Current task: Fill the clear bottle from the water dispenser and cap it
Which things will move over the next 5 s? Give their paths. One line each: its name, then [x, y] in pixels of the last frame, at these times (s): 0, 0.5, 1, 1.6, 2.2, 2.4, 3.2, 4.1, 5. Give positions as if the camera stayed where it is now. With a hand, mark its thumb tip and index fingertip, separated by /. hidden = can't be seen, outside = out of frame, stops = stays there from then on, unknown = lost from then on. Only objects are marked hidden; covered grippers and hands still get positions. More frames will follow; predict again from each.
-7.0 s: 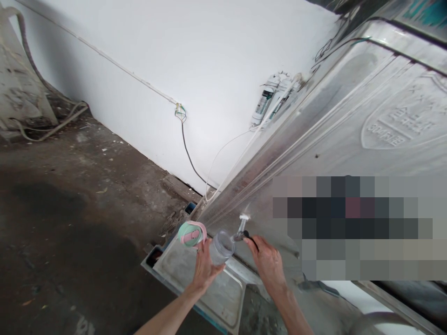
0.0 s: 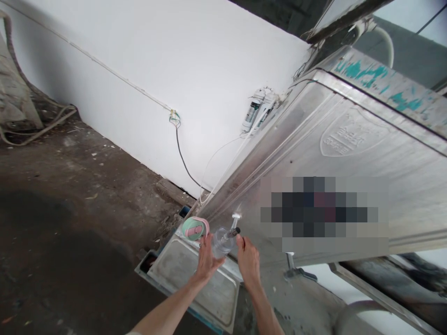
clear plastic bottle: [216, 252] [218, 242] stops
green lid with pink strap: [189, 238] [192, 229] [192, 229] [193, 229] [191, 228] [191, 227] stops

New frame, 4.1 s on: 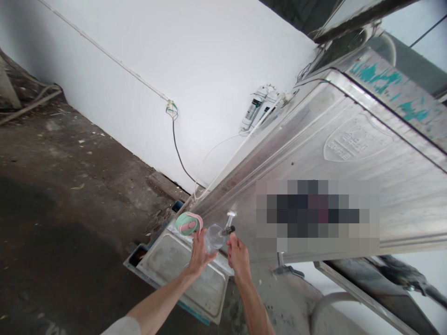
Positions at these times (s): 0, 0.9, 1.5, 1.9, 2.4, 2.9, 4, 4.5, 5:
right hand: [233, 232]/[228, 246] [233, 232]/[228, 245] [236, 233]/[229, 244] [238, 239]/[233, 242] [235, 244]/[234, 245] [235, 241]/[236, 247] [237, 244]/[238, 249] [237, 245]/[238, 248] [242, 243]/[241, 243]

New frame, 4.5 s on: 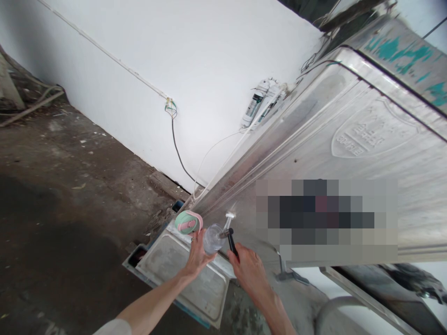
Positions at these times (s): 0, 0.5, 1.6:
clear plastic bottle: [212, 240] [212, 238] [196, 286]
green lid with pink strap: [189, 222] [188, 221] [166, 253]
left hand: [215, 252]/[206, 231] [214, 251]/[206, 229] [196, 306]/[190, 270]
right hand: [232, 253]/[233, 255] [238, 250]/[236, 250] [232, 324]/[239, 298]

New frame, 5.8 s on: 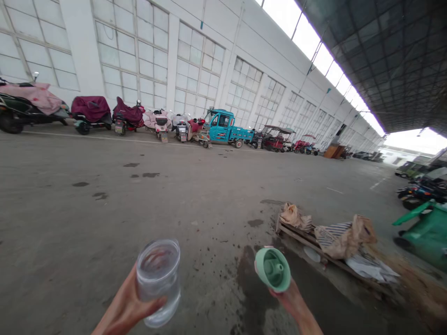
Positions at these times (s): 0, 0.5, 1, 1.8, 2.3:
clear plastic bottle: [159, 283] [206, 169] [232, 154] [246, 143] [251, 139]
green lid with pink strap: hidden [227, 167] [235, 145] [247, 136] [252, 135]
left hand: [164, 290]/[158, 252] [208, 172]/[206, 165] [234, 155]/[232, 151] unknown

